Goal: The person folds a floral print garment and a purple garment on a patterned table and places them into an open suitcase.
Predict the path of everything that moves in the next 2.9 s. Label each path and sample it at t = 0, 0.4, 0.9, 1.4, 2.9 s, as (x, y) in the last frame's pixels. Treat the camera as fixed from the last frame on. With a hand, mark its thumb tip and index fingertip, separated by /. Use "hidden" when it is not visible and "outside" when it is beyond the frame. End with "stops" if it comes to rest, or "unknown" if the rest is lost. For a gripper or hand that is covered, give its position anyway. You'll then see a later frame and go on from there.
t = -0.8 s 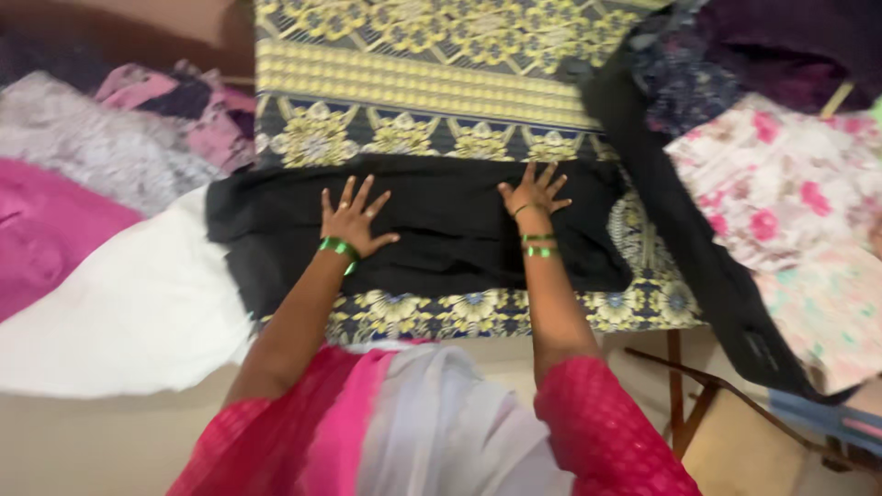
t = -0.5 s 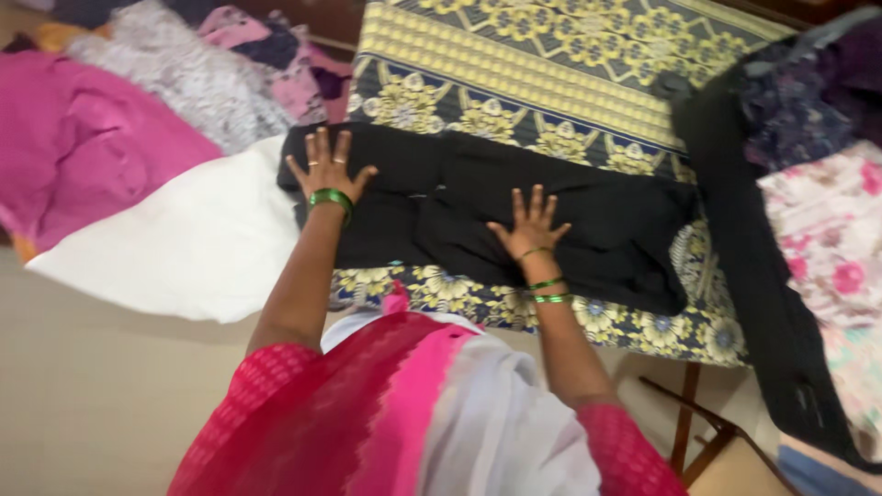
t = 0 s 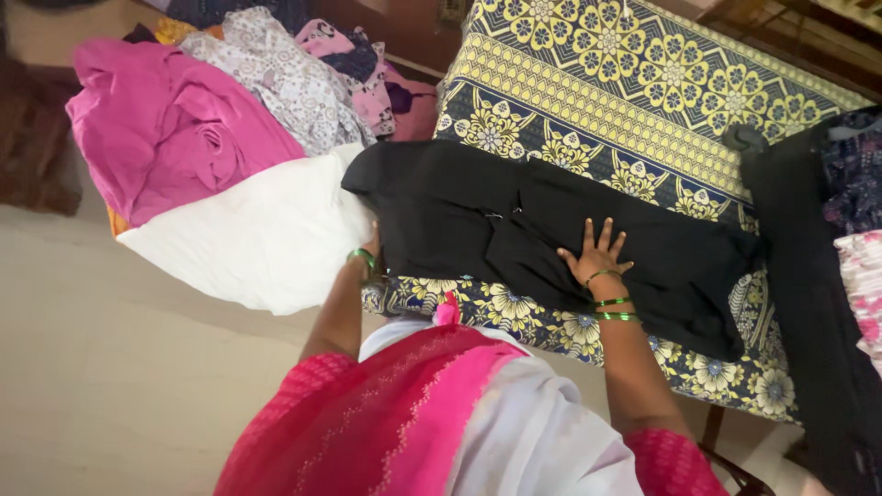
black garment with small teal motifs: (521, 230) hidden hidden hidden (616, 255)
right hand: (557, 249)/(588, 218) (562, 249)/(594, 219) (563, 248)/(595, 221) (562, 247)/(594, 221) (729, 303)/(686, 277)

